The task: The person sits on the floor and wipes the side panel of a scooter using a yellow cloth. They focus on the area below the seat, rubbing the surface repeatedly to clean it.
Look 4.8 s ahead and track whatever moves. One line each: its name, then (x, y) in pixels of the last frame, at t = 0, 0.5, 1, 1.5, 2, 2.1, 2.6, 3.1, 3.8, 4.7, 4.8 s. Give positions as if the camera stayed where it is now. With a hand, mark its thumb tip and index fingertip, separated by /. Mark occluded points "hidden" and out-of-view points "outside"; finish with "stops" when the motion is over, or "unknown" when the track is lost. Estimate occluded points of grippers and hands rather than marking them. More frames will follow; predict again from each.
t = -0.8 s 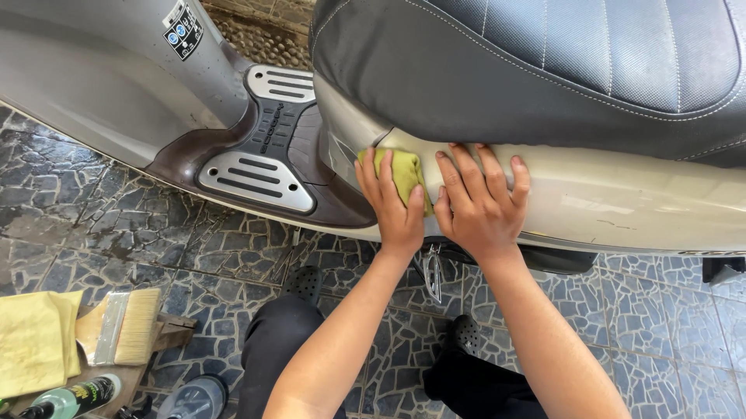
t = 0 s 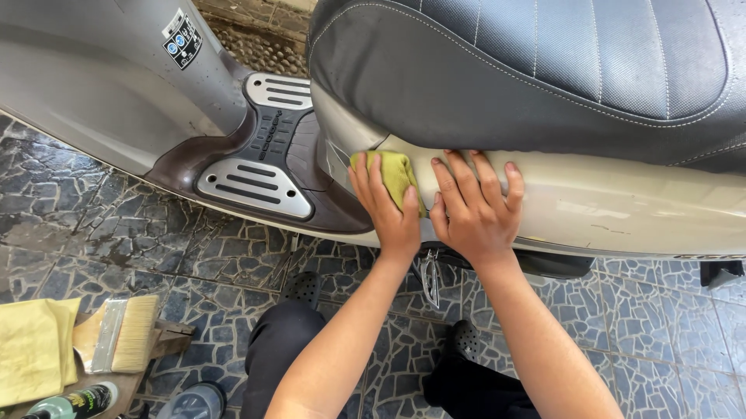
folded yellow-green cloth: (390, 179) (388, 176) (403, 203) (400, 199) (403, 164) (405, 166) (386, 156) (409, 165) (395, 160) (416, 168) (415, 168)
left hand: (416, 185)/(380, 155) (410, 179)/(378, 149) (431, 212)/(398, 184) (429, 209)/(396, 179) (433, 183)/(404, 161) (434, 190)/(409, 165) (409, 181)/(388, 147) (429, 190)/(414, 150) (415, 184)/(397, 144) (443, 191)/(422, 148) (436, 195)/(417, 151)
right hand: (443, 191)/(434, 155) (441, 192)/(432, 156) (442, 192)/(433, 157) (441, 190)/(431, 156) (443, 190)/(436, 160) (442, 191)/(437, 161) (454, 188)/(450, 171) (452, 187)/(455, 156) (452, 185)/(453, 155) stops

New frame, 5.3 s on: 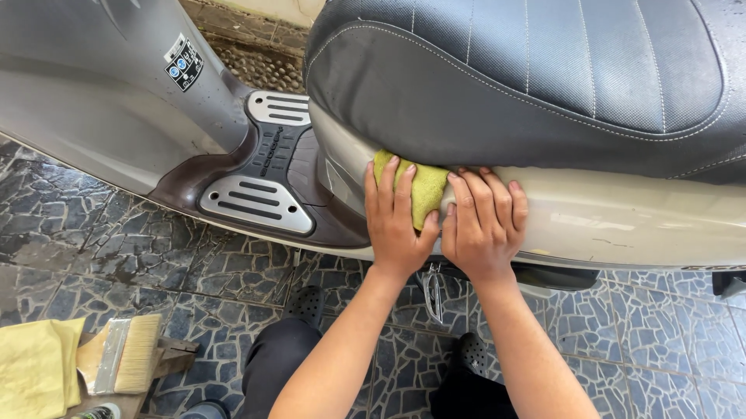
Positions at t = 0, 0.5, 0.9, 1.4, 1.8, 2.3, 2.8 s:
folded yellow-green cloth: (414, 185) (415, 187) (398, 181) (392, 179) (400, 181) (413, 187) (412, 185)
left hand: (440, 209)/(415, 165) (440, 211)/(419, 168) (422, 205)/(401, 162) (415, 200)/(393, 160) (419, 202)/(400, 161) (441, 209)/(426, 168) (440, 208)/(421, 166)

